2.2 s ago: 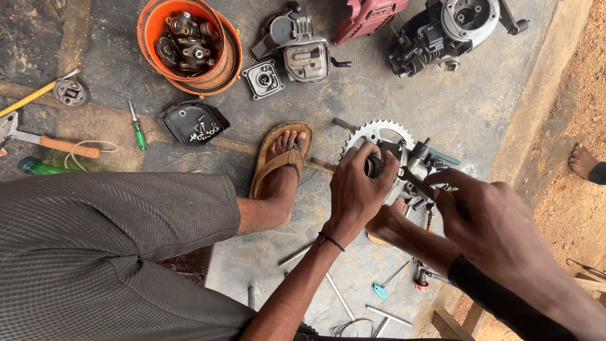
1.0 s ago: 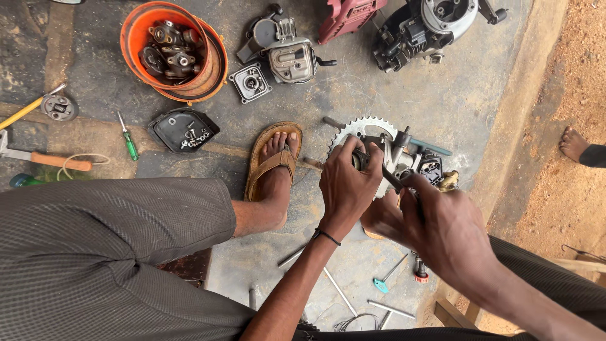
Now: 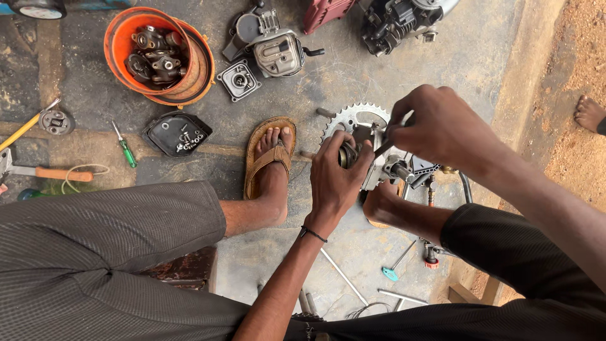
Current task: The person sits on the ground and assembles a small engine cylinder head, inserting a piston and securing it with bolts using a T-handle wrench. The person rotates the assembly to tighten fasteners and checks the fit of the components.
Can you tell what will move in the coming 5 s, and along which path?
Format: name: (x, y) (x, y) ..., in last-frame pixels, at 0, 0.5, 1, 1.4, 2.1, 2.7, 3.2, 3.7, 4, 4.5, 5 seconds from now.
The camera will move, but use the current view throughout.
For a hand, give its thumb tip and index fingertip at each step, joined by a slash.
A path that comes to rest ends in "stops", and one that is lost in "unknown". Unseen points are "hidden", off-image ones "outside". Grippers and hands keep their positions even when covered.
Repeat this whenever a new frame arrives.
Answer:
dark open-end wrench: (390, 143) (378, 169) (396, 165) (381, 150) (377, 177) (386, 160) (385, 146) (376, 163) hidden hidden hidden
left hand: (369, 143)/(351, 151) (358, 143)/(348, 152) (365, 137)/(348, 155) (362, 140)/(350, 155) (355, 144)/(348, 152) (362, 144)/(346, 157) (365, 150)/(348, 158) (359, 154)/(349, 154) stops
right hand: (396, 138)/(397, 138) (391, 178)/(394, 178) (415, 167)/(410, 165) (397, 141)/(398, 134) (385, 184)/(389, 191) (406, 158)/(399, 153) (392, 135)/(395, 136) (394, 150)/(401, 160) (403, 149)/(412, 174) (383, 192)/(385, 180) (409, 202)/(404, 176)

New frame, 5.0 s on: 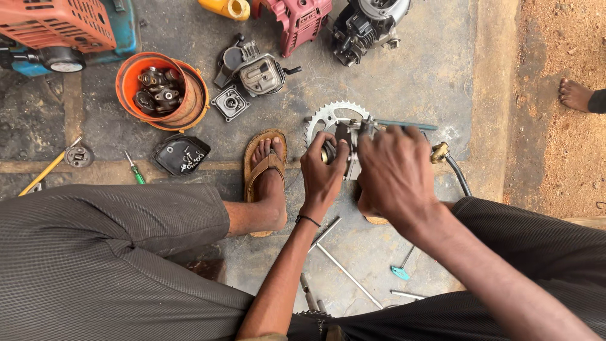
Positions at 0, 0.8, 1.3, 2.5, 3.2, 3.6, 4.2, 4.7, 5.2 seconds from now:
grey metal engine/pump housing assembly: (352, 147) (352, 133) (358, 135) (359, 130) (359, 130) (358, 133) (357, 131) stops
left hand: (343, 141)/(337, 148) (330, 125)/(328, 140) (339, 126)/(331, 142) (343, 123)/(334, 140) (343, 122)/(334, 140) (342, 124)/(334, 139) (340, 123)/(334, 140) (340, 124)/(333, 138) (333, 121)/(330, 138)
right hand: (387, 170)/(379, 149) (365, 175)/(360, 170) (356, 191)/(364, 181) (378, 189)/(374, 171) (369, 186)/(365, 169) (355, 191)/(356, 176) (383, 183)/(373, 162) (372, 182)/(371, 158) (366, 184)/(369, 169)

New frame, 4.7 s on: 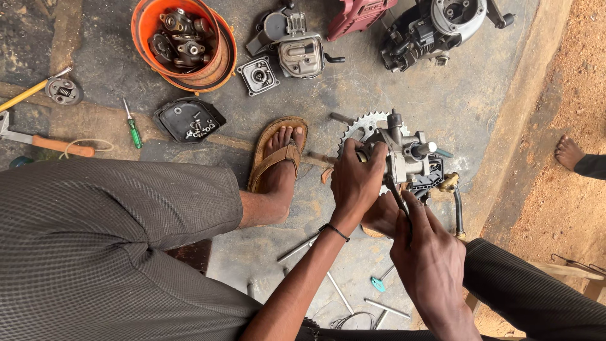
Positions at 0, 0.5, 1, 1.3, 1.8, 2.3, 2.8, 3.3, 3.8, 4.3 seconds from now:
dark open-end wrench: (399, 200) (391, 194) (398, 203) (407, 193) (394, 183) (385, 194) (402, 195) (391, 181) (388, 195) (403, 195)
left hand: (384, 147)/(366, 156) (377, 141)/(363, 154) (374, 140)/(363, 153) stops
right hand: (406, 220)/(410, 193) (391, 215)/(397, 199) (397, 226)/(408, 193) (420, 214)/(415, 192) (403, 200)/(400, 211) (383, 223)/(392, 196) (411, 213)/(407, 197) (397, 201)/(406, 209) (391, 224)/(398, 192) (411, 213)/(408, 199)

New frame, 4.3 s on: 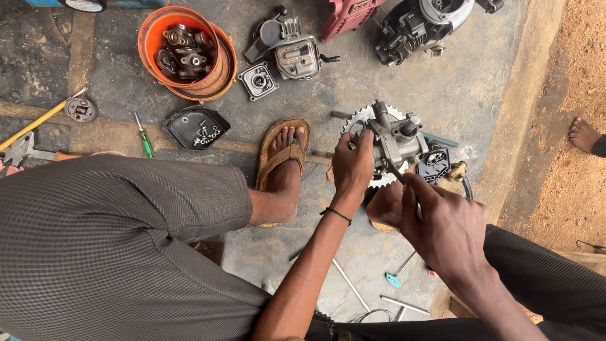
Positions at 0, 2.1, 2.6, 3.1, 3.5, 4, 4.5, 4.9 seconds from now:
grey metal engine/pump housing assembly: (391, 141) hidden (374, 165) (378, 160) (378, 159) (375, 161) stops
dark open-end wrench: (400, 176) hidden (457, 196) (418, 211) (408, 203) (385, 193) (376, 195) (369, 204)
left hand: (367, 131)/(365, 147) (379, 155)/(380, 162) (357, 151)/(354, 159) (373, 154)/(352, 158) (374, 151)/(351, 156) (367, 150)/(350, 157) stops

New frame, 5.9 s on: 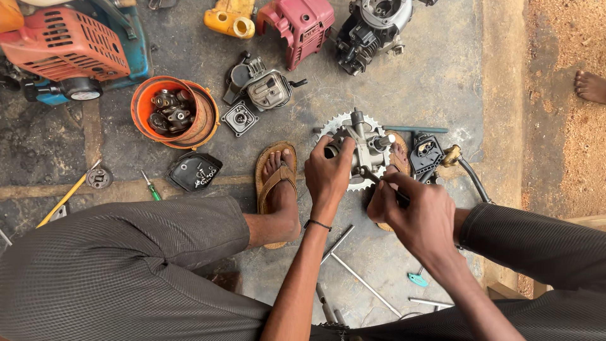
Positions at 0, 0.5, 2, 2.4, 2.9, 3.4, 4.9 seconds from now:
dark open-end wrench: (380, 182) (367, 175) (363, 172) (364, 177) (364, 187) (375, 163) (361, 161)
left hand: (350, 139)/(340, 148) (349, 137)/(341, 148) (348, 141)/(345, 154) (348, 145)/(345, 156) (350, 147)/(342, 153) (351, 144)/(344, 162) (349, 142)/(344, 158)
right hand: (386, 185)/(385, 177) (377, 178)/(377, 178) (369, 187)/(384, 188) (371, 186)/(379, 195) (366, 199)/(372, 204) (378, 172)/(375, 163) (366, 169)/(370, 168)

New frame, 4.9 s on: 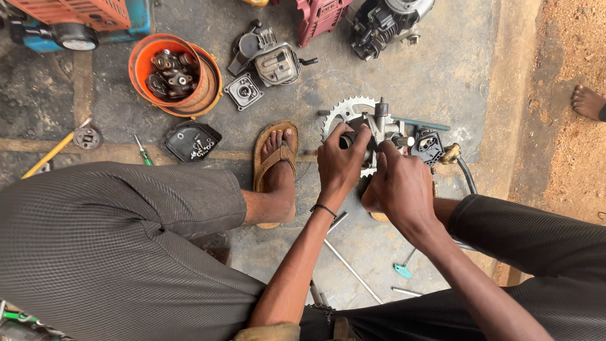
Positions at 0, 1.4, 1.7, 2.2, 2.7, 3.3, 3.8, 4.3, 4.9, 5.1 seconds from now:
grey metal engine/pump housing assembly: (376, 135) (401, 152) (390, 150) (379, 148) (381, 146) (382, 145) (380, 141) (379, 143) stops
dark open-end wrench: (376, 149) (432, 176) (415, 172) (395, 161) (388, 172) (399, 161) (379, 166) (398, 161) (390, 158) (385, 163)
left hand: (366, 128)/(358, 144) (426, 133)/(366, 128) (415, 129)/(359, 125) (405, 126)/(353, 122) (397, 120)/(347, 129) (391, 119)/(346, 132) (388, 115)/(356, 120) (389, 117)/(352, 116) (389, 125)/(360, 123) (387, 121)/(359, 125)
right hand: (381, 157)/(384, 157) (437, 184)/(432, 173) (419, 175)/(415, 163) (400, 164)/(398, 166) (397, 191)/(390, 182) (411, 168)/(407, 159) (377, 183)/(382, 180) (408, 169)/(405, 162) (398, 167)/(401, 167) (393, 175)/(400, 181)

